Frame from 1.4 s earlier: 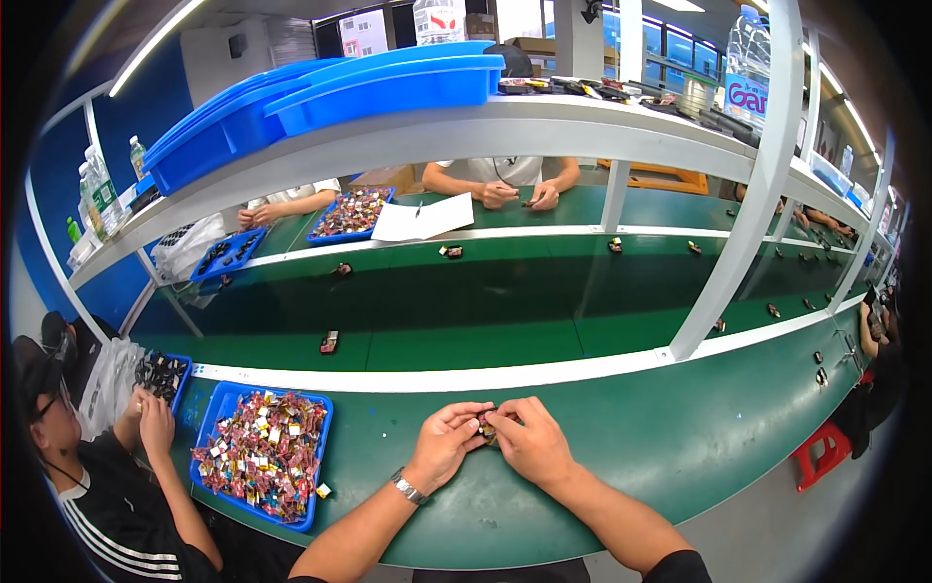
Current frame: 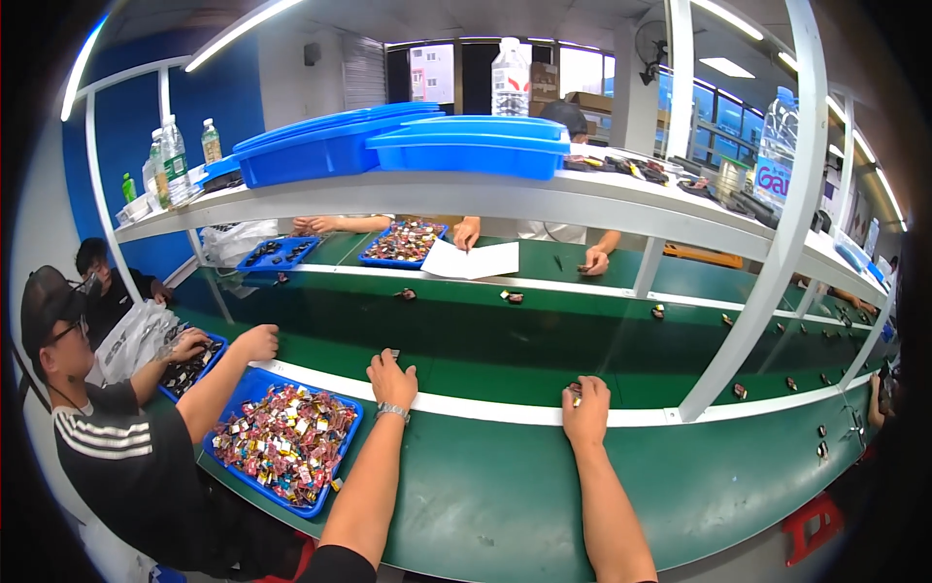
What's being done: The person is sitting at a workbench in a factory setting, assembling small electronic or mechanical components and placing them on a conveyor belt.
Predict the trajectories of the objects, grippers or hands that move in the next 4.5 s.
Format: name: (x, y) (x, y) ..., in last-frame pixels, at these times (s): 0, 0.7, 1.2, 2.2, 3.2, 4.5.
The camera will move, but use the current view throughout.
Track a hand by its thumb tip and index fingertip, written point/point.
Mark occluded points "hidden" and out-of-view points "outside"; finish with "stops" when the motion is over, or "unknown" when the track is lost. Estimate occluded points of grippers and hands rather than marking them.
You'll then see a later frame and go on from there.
small black casing with red circuit board: (575, 394) (657, 388) stops
small black casing with red circuit board: (392, 356) (461, 436) (485, 425) (501, 436) (517, 438) (522, 433)
left hand: (408, 368)/(387, 351) (481, 458)/(492, 424) (496, 465)/(505, 427) (496, 467)/(512, 441) (491, 454)/(507, 441) (486, 450)/(498, 438)
right hand: (568, 397)/(580, 382) (512, 452)/(511, 433) (513, 463)/(511, 445) (509, 467)/(506, 460) (501, 464)/(501, 455) (498, 464)/(495, 449)

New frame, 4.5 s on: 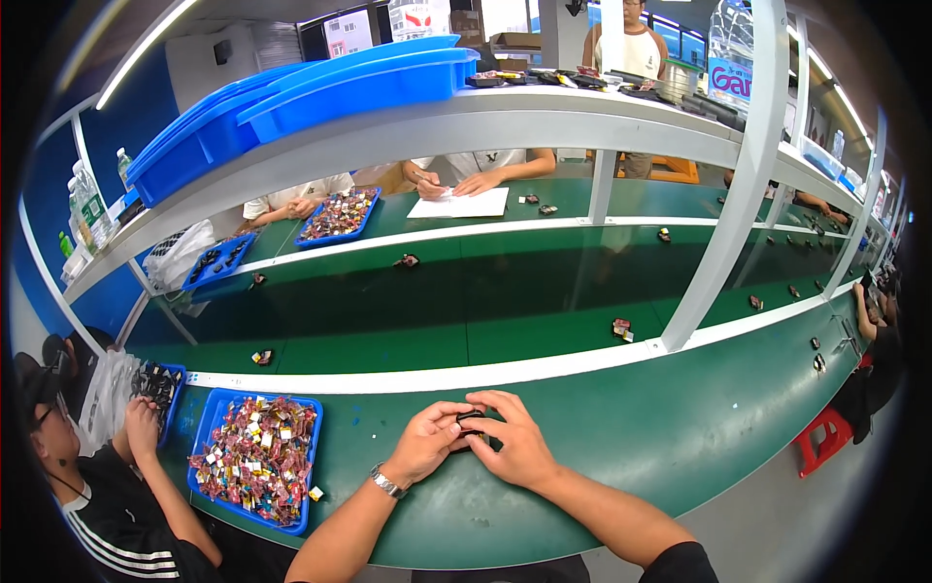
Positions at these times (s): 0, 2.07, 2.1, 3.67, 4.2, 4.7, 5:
small black casing with red circuit board: (470, 424) (476, 418) (475, 419) (541, 352) (578, 323) stops
small black casing with red circuit board: (262, 357) (262, 357) (262, 357) (262, 357) (262, 357) (283, 368) (302, 363)
left hand: (458, 424)/(468, 409) (467, 419)/(478, 406) (467, 419)/(478, 406) (465, 409)/(468, 401) (494, 431)/(497, 430) (496, 436)/(500, 428) (484, 426)/(488, 416)
right hand: (474, 438)/(466, 422) (481, 426)/(475, 421) (481, 427)/(475, 421) (529, 356)/(533, 352) (465, 345)/(465, 325) (347, 362)/(342, 330) (405, 352)/(404, 316)

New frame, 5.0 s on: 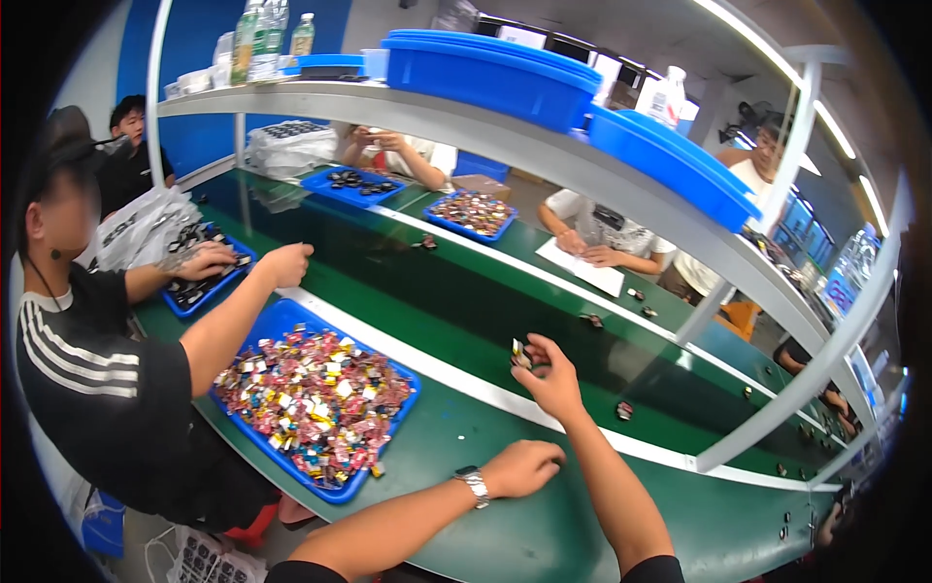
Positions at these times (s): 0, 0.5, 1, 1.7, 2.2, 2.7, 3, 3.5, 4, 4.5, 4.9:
small black casing with red circuit board: (523, 354) (601, 449) (597, 457) (591, 462) (593, 462) (588, 460) (588, 459) (585, 459) stops
left hand: (553, 467)/(557, 460) (545, 446)/(555, 444) (535, 439)/(546, 445) (542, 455)/(551, 441) (542, 463)/(554, 444) (537, 455)/(549, 444) stops
right hand: (516, 373)/(529, 341) (551, 460)/(573, 430) (558, 460)/(567, 443) (555, 464)/(557, 452) (554, 465)/(555, 458) (550, 469)/(552, 461) (551, 467)/(552, 458) (547, 468)/(548, 457) (544, 470)/(547, 457) (549, 466)/(551, 455) (556, 462)/(559, 454)

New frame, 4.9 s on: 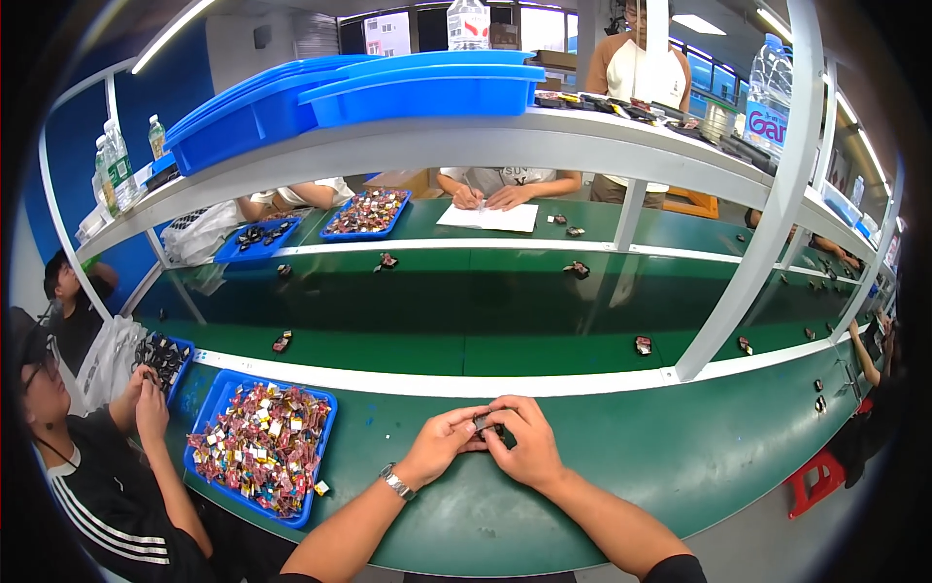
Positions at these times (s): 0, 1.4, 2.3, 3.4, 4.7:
small black casing with red circuit board: (484, 429) (484, 435) (545, 354) (579, 354) (579, 354)
small black casing with red circuit board: (282, 341) (282, 341) (282, 341) (306, 351) (475, 418)
left hand: (473, 423)/(487, 410) (481, 433)/(488, 413) (510, 452)/(513, 450) (520, 456)/(526, 448) (472, 419)/(481, 399)
right hand: (491, 432)/(488, 423) (494, 425)/(496, 417) (554, 345)/(556, 342) (367, 344)/(368, 329) (500, 431)/(489, 410)

